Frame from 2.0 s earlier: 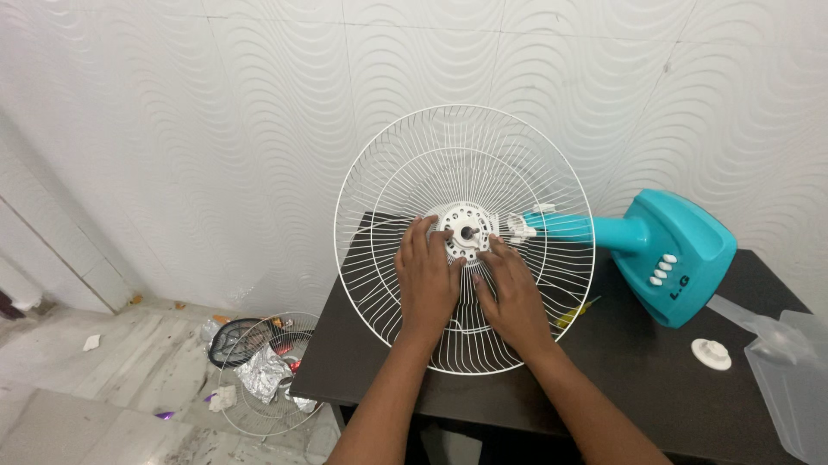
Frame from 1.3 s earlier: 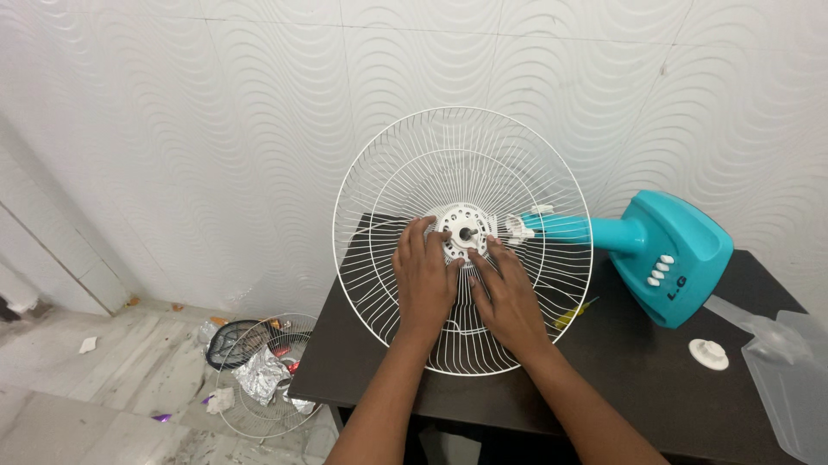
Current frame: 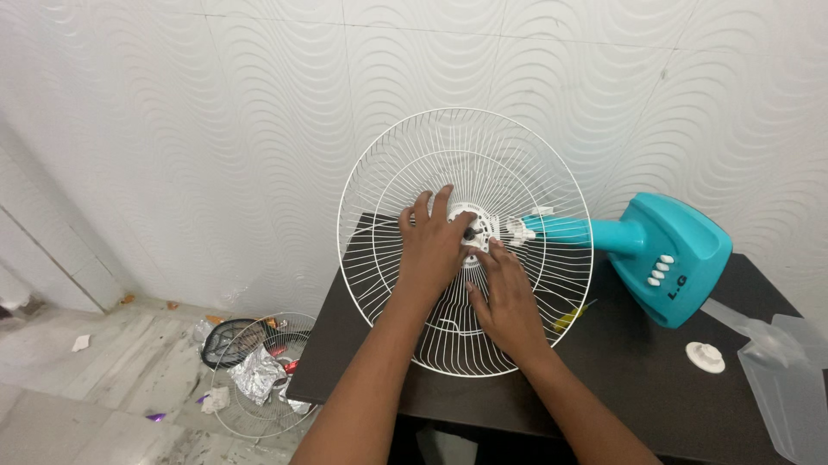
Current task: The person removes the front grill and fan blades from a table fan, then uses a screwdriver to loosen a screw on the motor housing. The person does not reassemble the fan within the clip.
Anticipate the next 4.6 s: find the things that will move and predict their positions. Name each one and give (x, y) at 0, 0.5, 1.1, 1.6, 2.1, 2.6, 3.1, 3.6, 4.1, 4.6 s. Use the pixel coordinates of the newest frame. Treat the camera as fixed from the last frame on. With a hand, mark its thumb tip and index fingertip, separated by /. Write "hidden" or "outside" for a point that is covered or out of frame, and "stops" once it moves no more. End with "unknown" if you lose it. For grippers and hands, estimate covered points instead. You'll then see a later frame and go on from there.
left hand: (473, 249)/(472, 216) (471, 251)/(472, 215) (463, 251)/(467, 215) (465, 256)/(447, 235) (465, 264)/(446, 240) (462, 263)/(446, 243) (424, 293)/(423, 246) (457, 322)/(430, 260) stops
right hand: (468, 283)/(478, 250) (467, 283)/(477, 250) (477, 251)/(483, 228) (477, 249)/(489, 227) (475, 248)/(483, 234) (479, 245)/(481, 236) (451, 242)/(483, 230) (444, 239)/(464, 216) (458, 252)/(448, 223) (471, 250)/(444, 232)

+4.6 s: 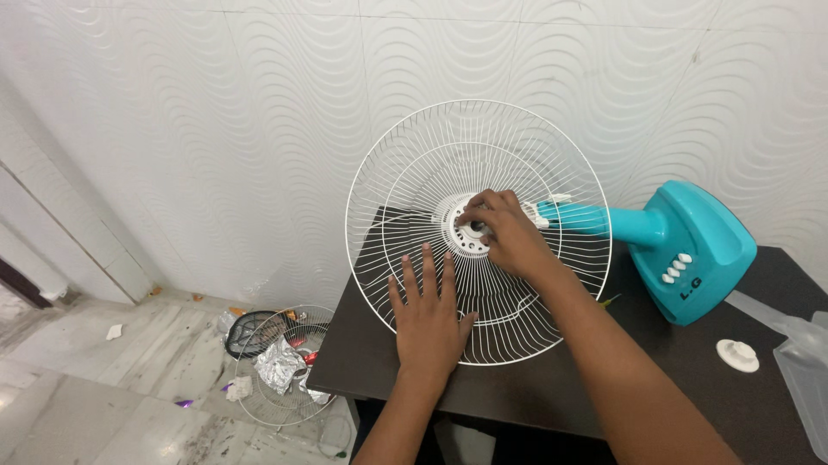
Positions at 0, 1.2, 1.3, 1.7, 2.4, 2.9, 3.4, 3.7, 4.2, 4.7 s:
left hand: (477, 315)/(446, 255) (475, 315)/(445, 257) (475, 316)/(445, 256) (475, 315)/(444, 257) (476, 313)/(443, 257) (475, 315)/(445, 257) (475, 319)/(446, 258) (474, 318)/(444, 259) (466, 287)/(446, 252) (479, 234)/(484, 198)
right hand: (487, 242)/(460, 224) (458, 232)/(482, 216) (460, 236)/(477, 215) (470, 247)/(461, 218) (444, 241)/(478, 197) (458, 239)/(487, 216) (460, 242)/(471, 214) (474, 248)/(459, 222) (473, 248)/(475, 208) (482, 252)/(494, 233)

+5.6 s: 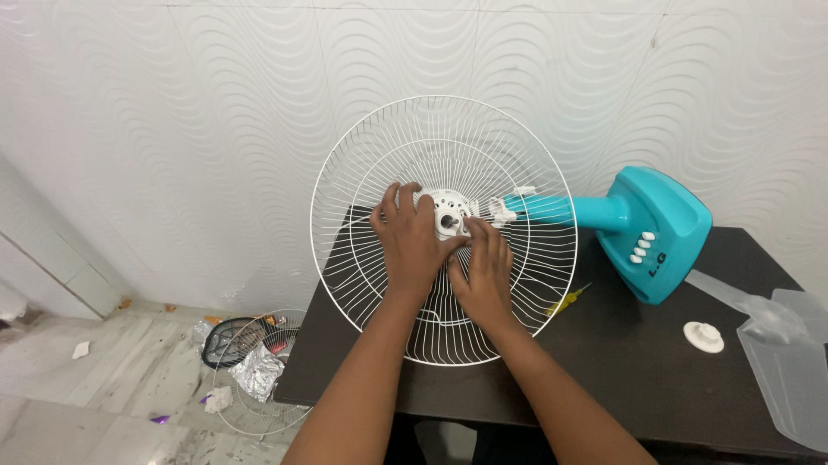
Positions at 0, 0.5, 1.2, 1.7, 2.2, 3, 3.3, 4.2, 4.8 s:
left hand: (469, 240)/(430, 209) (463, 234)/(457, 195) (437, 221)/(449, 198) (443, 233)/(451, 199) (458, 243)/(433, 199) (445, 232)/(462, 202) (446, 227)/(453, 199) (460, 236)/(442, 204) (442, 232)/(457, 212)
right hand: (452, 258)/(468, 217) (451, 255)/(467, 228) (453, 255)/(464, 226) (453, 256)/(457, 234) (457, 256)/(462, 217) (457, 258)/(450, 235) (459, 256)/(454, 233) (455, 260)/(468, 224) (456, 260)/(453, 241)

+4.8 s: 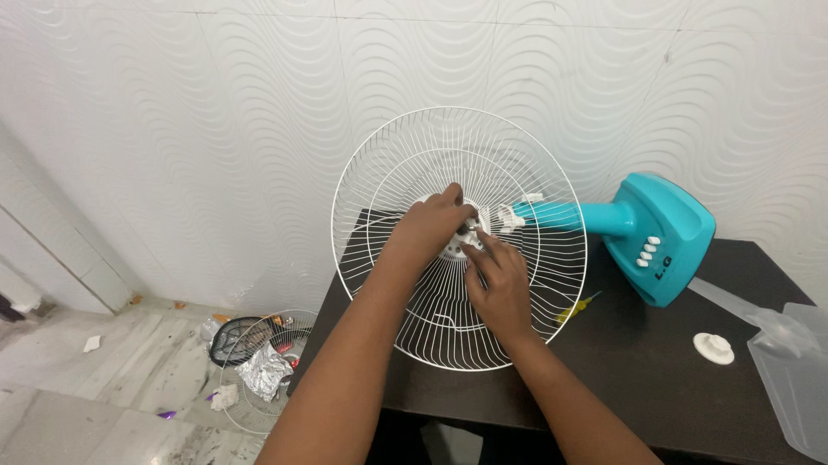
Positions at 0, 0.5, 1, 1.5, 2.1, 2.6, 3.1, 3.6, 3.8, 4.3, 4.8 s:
white plastic ring lock nut: (463, 230) (461, 229) (466, 233) (466, 234) (458, 239) (456, 241) (456, 238) (457, 238) (457, 235) (462, 239) (461, 249)
left hand: (456, 236)/(472, 217) (464, 256)/(453, 211) (472, 249)/(479, 217) (460, 245)/(478, 218) (462, 256)/(455, 223) (460, 261)/(448, 229) (320, 209)/(317, 184) (420, 268)/(396, 226) (439, 268)/(412, 217) (439, 262)/(412, 219) (429, 259)/(407, 224)
right hand: (470, 263)/(467, 245) (468, 263)/(477, 234) (468, 264)/(474, 241) (470, 265)/(465, 242) (469, 262)/(471, 238) (464, 267)/(473, 234) (459, 265)/(454, 235) (460, 261)/(454, 237) (461, 260)/(456, 238) (453, 264)/(466, 243) (442, 265)/(462, 233)

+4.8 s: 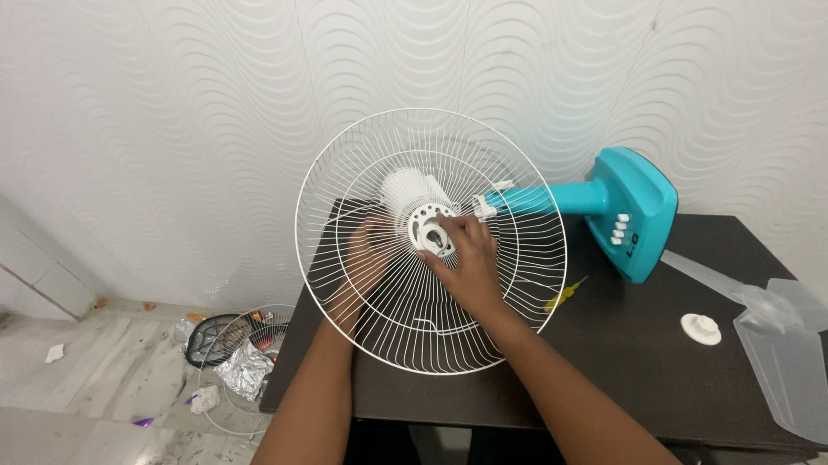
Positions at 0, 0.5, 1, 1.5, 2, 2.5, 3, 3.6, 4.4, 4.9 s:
white wire fan grill: (433, 238) (427, 258) (425, 264) (422, 264) (425, 266) (424, 263) (440, 283) (471, 261) (478, 277) (486, 321)
white plastic ring lock nut: (436, 239) (434, 256) (438, 265) (462, 251) (485, 272) (452, 279) (467, 265) (485, 249) (509, 283) (521, 332)
teal table fan body with white motor: (554, 199) (540, 203) (536, 209) stops
left hand: (404, 251)/(379, 214) (403, 260)/(381, 229) (246, 284)/(314, 259) (307, 304)/(306, 260) (311, 317)/(310, 266) (312, 318)/(314, 267) (318, 319)/(328, 272) (342, 299)/(354, 259) (367, 350)/(360, 301) (369, 402)/(362, 346)
right hand: (417, 257)/(436, 222) (416, 277)/(429, 244) (426, 280)/(430, 249) (450, 267)/(454, 233) (477, 283)/(475, 258) (429, 287)/(446, 276) (432, 276)/(440, 272) (477, 270)/(473, 228) (522, 313)/(523, 274) (667, 326)/(663, 311)

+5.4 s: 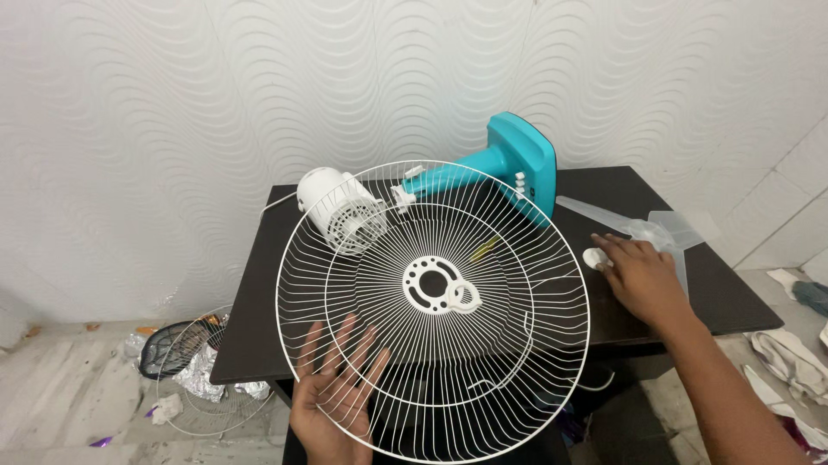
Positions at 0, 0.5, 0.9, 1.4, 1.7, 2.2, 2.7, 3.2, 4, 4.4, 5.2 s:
white wire fan grill: (433, 289) (436, 291) (436, 290) (480, 320) (581, 376) (701, 327) (693, 285) (686, 275) (652, 230) stops
white plastic ring lock nut: (462, 296) (466, 298) (466, 296) (512, 335) (615, 412) (736, 357) hidden hidden hidden hidden hidden
white round blade cap: (596, 258) (660, 248) hidden hidden hidden hidden hidden hidden hidden (641, 290) (592, 243)
translucent three-wing fan blade: (652, 236) (652, 236) (652, 241) (738, 191) (804, 185) (807, 270) (684, 268) (671, 246) stops
teal table fan body with white motor: (459, 174) (459, 174) (459, 174) (459, 174) (459, 174) (459, 174) (459, 174) (459, 174) (451, 166) (429, 178) (421, 175)
left hand: (329, 371)/(318, 327) (331, 372)/(321, 327) (331, 370)/(321, 327) (355, 398)/(347, 344) (436, 409)/(432, 354) (576, 327)/(564, 298) (586, 282)/(565, 268) (568, 267)/(540, 254) (354, 239)/(361, 227) (334, 268)/(342, 257) (358, 284)/(353, 251)
right hand: (600, 268)/(596, 242) (673, 222)/(653, 227) (658, 272)/(697, 289) (739, 247)/(740, 261) (746, 264)/(745, 280) (774, 295)/(765, 314) (718, 272)/(737, 279) (654, 375)/(648, 351) (639, 329)/(652, 314) (609, 295)/(619, 291) (569, 231)/(570, 217)

